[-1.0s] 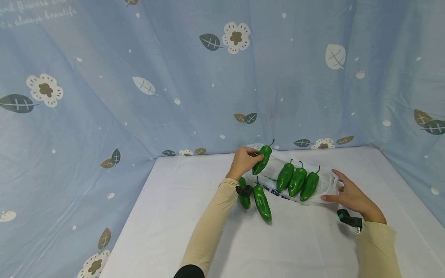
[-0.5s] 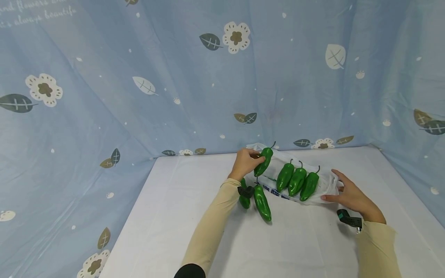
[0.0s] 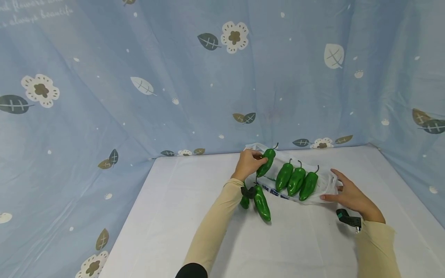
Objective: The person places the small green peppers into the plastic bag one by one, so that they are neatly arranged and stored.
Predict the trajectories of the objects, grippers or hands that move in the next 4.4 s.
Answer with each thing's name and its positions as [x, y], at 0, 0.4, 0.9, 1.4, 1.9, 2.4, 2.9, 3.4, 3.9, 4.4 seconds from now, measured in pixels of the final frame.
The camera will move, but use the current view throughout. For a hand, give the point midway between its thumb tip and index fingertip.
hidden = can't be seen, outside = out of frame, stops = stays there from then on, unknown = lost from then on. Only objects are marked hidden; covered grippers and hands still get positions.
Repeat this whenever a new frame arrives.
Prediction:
small green pepper: [266, 162] [268, 164] [269, 166] [270, 167] [271, 168] [272, 169] stops
left hand: [266, 159] [268, 160] [268, 162] [269, 163] [270, 164] [271, 165] [272, 167] stops

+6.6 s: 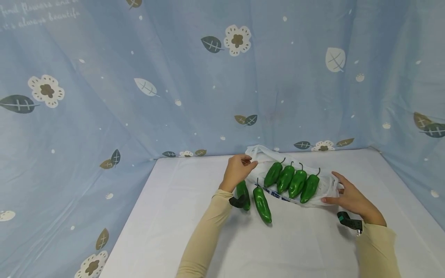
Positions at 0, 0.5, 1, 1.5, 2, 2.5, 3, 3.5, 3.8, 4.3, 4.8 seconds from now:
small green pepper: [243, 195] [243, 195] [243, 195] [243, 195] [243, 195] [243, 195] [243, 194] [242, 195] [240, 195] [236, 193] [233, 191]
left hand: [254, 161] [243, 165] [236, 172] [236, 177] [238, 182] [238, 187] [240, 191] [240, 194] [239, 194] [234, 191] [230, 188]

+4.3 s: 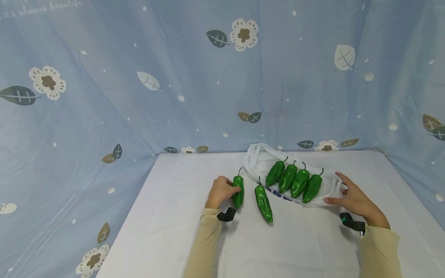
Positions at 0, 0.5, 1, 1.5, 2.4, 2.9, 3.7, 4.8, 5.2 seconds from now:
small green pepper: [238, 192] [234, 189] [233, 183] [235, 174] [241, 165] [246, 160] [254, 156] [262, 159] [264, 161]
left hand: [236, 189] [231, 186] [230, 180] [232, 171] [239, 162] [244, 157] [253, 153] [261, 157] [262, 158]

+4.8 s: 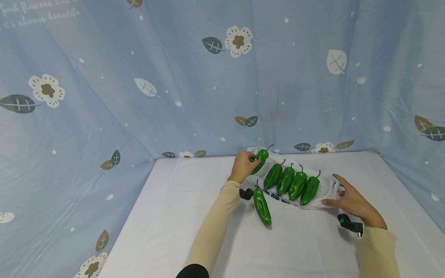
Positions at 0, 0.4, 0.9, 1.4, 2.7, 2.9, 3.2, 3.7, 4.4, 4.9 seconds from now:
small green pepper: [259, 161] [261, 164] [262, 166] [263, 168] [264, 170] stops
left hand: [258, 159] [260, 161] [261, 164] [262, 166] [263, 169] [262, 169] [262, 168] [257, 162] [249, 164] [247, 171]

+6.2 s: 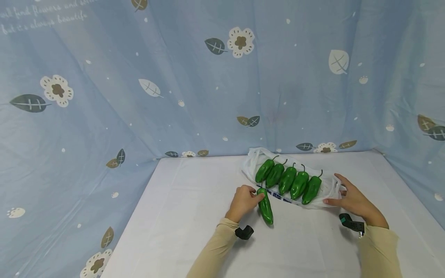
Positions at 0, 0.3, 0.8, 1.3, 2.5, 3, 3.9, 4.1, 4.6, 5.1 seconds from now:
small green pepper: [265, 207] [265, 207] [265, 207] [263, 207] [257, 199] [254, 190] [251, 181] [250, 178] [250, 174] [251, 170]
left hand: [259, 196] [262, 202] [263, 205] [260, 202] [254, 191] [251, 184] [250, 174] [249, 172] [249, 167] [251, 164]

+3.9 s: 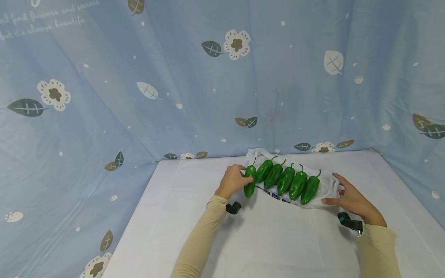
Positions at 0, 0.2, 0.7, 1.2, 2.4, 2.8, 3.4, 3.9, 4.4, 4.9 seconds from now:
small green pepper: [250, 181] [249, 179] [248, 175] [250, 170] [251, 165] [252, 165] [254, 165] stops
left hand: [248, 174] [247, 172] [247, 168] [249, 164] [252, 161] stops

